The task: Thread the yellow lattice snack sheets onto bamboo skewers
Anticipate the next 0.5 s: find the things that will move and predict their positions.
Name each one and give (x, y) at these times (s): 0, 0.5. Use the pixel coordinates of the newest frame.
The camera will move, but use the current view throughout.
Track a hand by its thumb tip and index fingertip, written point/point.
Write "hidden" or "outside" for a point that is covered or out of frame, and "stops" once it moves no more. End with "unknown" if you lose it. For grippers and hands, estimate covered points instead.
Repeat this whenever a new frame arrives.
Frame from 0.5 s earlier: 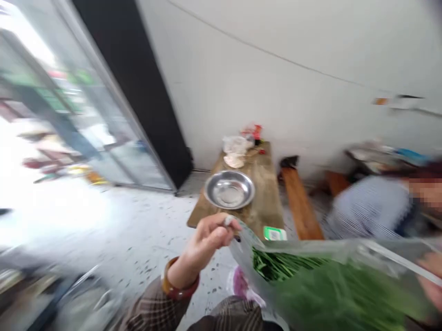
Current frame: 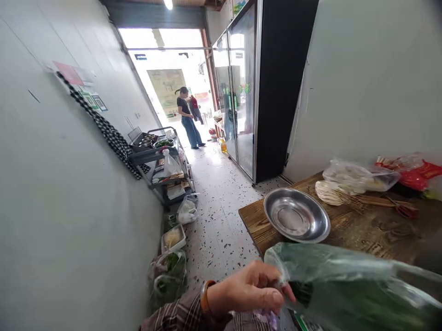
plastic bag of green chives: (356, 290) (379, 277)
left hand: (280, 300)/(296, 306) (319, 288)/(310, 281)

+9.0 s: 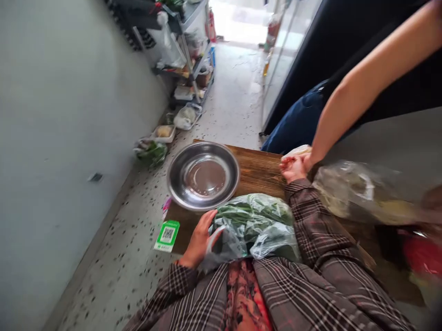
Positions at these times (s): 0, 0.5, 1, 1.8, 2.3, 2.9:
plastic bag of green chives: (252, 230) (244, 226) (266, 238) (285, 246) (273, 250) (274, 260)
left hand: (219, 230)/(218, 214) (230, 248)/(238, 225) (236, 272)/(236, 253) (260, 249)/(259, 226) (239, 270)/(239, 261) (287, 294)/(290, 279)
right hand: (290, 151)/(275, 158) (247, 253)/(239, 256) (279, 217)/(276, 210) (332, 283)/(318, 268) (293, 240)/(279, 232) (300, 291)/(291, 290)

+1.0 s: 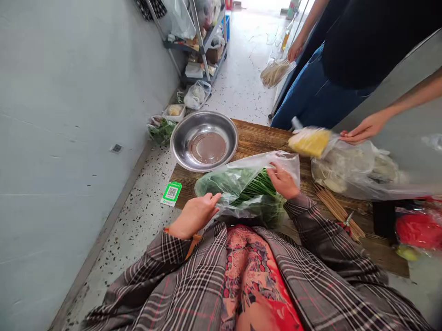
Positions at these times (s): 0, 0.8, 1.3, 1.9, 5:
plastic bag of green chives: (249, 188) (265, 194) (258, 198) (251, 204) hidden
left hand: (217, 208)/(220, 197) (240, 194)/(242, 176) (217, 201)/(219, 198) (260, 232)/(265, 223) (206, 186)/(203, 185)
right hand: (263, 173)/(263, 170) (298, 222)/(289, 212) (272, 191)/(260, 183) (270, 228)/(263, 227) (225, 193)/(226, 182)

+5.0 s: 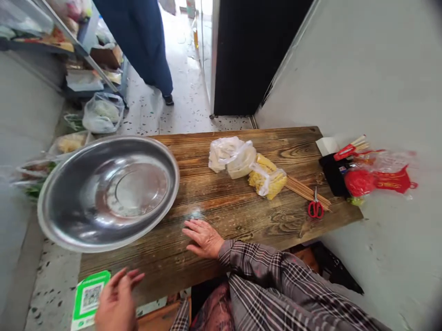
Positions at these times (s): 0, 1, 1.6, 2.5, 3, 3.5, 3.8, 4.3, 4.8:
bag of yellow lattice snack sheets: (267, 177) (263, 176) (259, 219) (258, 221) (259, 221) (257, 221) (259, 220) (249, 218) (247, 217)
left hand: (146, 266)/(144, 262) (240, 195)/(243, 190) (248, 230)/(248, 221) (257, 222)/(255, 221) (257, 220)/(258, 218) (256, 218)/(252, 217) (261, 223)/(261, 225) (254, 214)/(257, 218) (255, 220)/(256, 221)
right hand: (187, 250)/(184, 232) (274, 186)/(268, 186) (276, 212)/(270, 215) (263, 222)/(258, 218) (267, 215)/(260, 216) (262, 219)/(258, 218) (263, 213)/(259, 214) (262, 214)/(258, 213) (260, 219)/(257, 219)

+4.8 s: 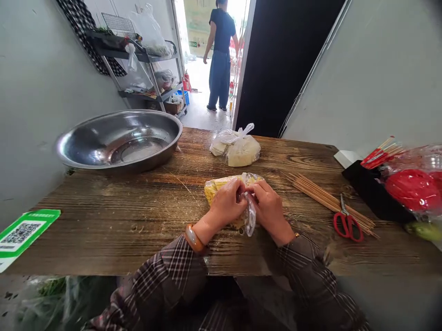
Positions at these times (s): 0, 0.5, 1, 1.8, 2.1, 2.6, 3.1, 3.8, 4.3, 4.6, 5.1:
bag of yellow lattice snack sheets: (233, 198) (242, 203) (237, 202) (232, 190) (239, 190) (240, 196) (245, 196) (242, 199) (231, 192) (235, 187) (241, 188)
left hand: (242, 197)/(242, 196) (218, 176)/(219, 176) (238, 193)/(241, 192) (199, 167)/(205, 166) (238, 189)/(237, 174) (190, 187)/(192, 186) (182, 240)/(189, 242) (259, 244)/(256, 244) (195, 203)/(192, 188) unknown
right hand: (247, 194)/(244, 195) (276, 178)/(274, 180) (250, 204)/(250, 197) (280, 174)/(281, 173) (254, 180)/(262, 157) (314, 184)/(303, 185) (231, 206)/(226, 201) (243, 241)/(238, 242) (264, 182)/(256, 184) (268, 169)/(261, 178) (266, 158)/(256, 161)

